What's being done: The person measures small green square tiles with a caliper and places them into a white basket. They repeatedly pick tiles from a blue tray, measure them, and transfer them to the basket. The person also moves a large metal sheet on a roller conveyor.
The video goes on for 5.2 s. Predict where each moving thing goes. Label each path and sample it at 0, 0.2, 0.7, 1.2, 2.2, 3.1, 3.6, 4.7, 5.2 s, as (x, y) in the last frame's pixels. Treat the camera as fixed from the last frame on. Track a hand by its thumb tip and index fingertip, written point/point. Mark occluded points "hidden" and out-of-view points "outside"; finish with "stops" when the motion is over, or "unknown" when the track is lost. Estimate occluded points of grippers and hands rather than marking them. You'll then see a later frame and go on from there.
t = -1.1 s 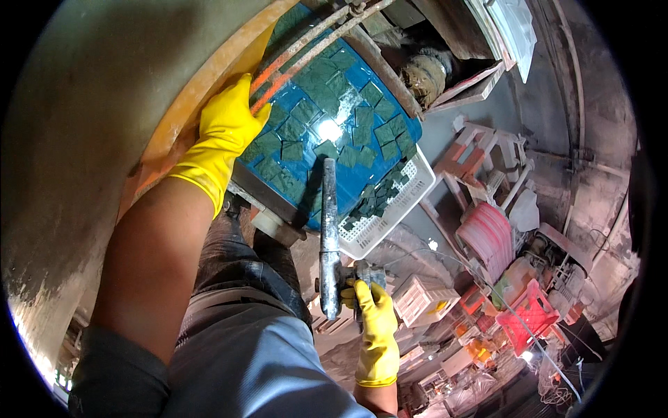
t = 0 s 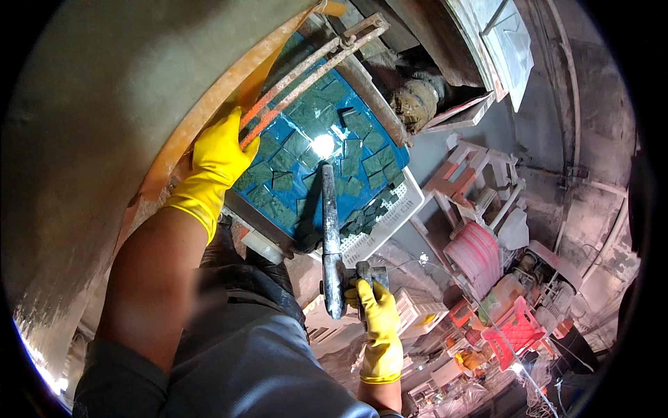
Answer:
gray metal tool with long tube: (333, 253) (334, 250) (332, 248) (324, 257) (317, 264) (307, 272) (305, 276) (299, 279) (299, 283)
left hand: (254, 138)/(239, 108) (254, 139)/(238, 109) (253, 139)/(236, 109) (249, 137)/(233, 107) (239, 139)/(222, 108) (234, 141)/(215, 110) stops
right hand: (360, 282)/(355, 285) (362, 278)/(357, 281) (361, 277)/(357, 278) (354, 287)/(350, 289) (346, 296)/(346, 296) (337, 306)/(338, 303) (333, 309)/(338, 304) (328, 311)/(334, 307) (328, 313)/(331, 311)

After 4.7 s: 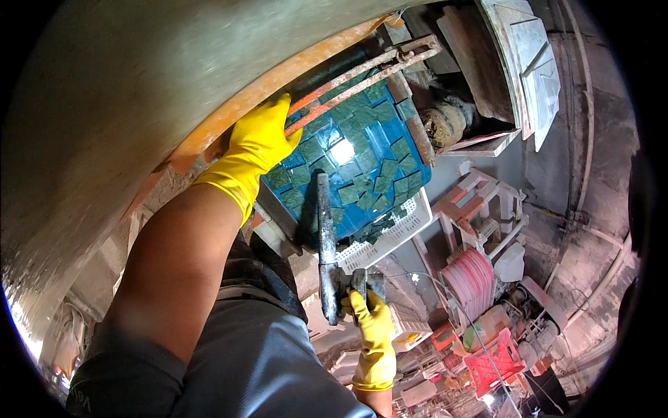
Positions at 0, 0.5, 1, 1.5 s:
right hand: (352, 294)/(353, 294) (350, 297)/(349, 297) (346, 301)/(346, 300) (345, 303)/(343, 303)

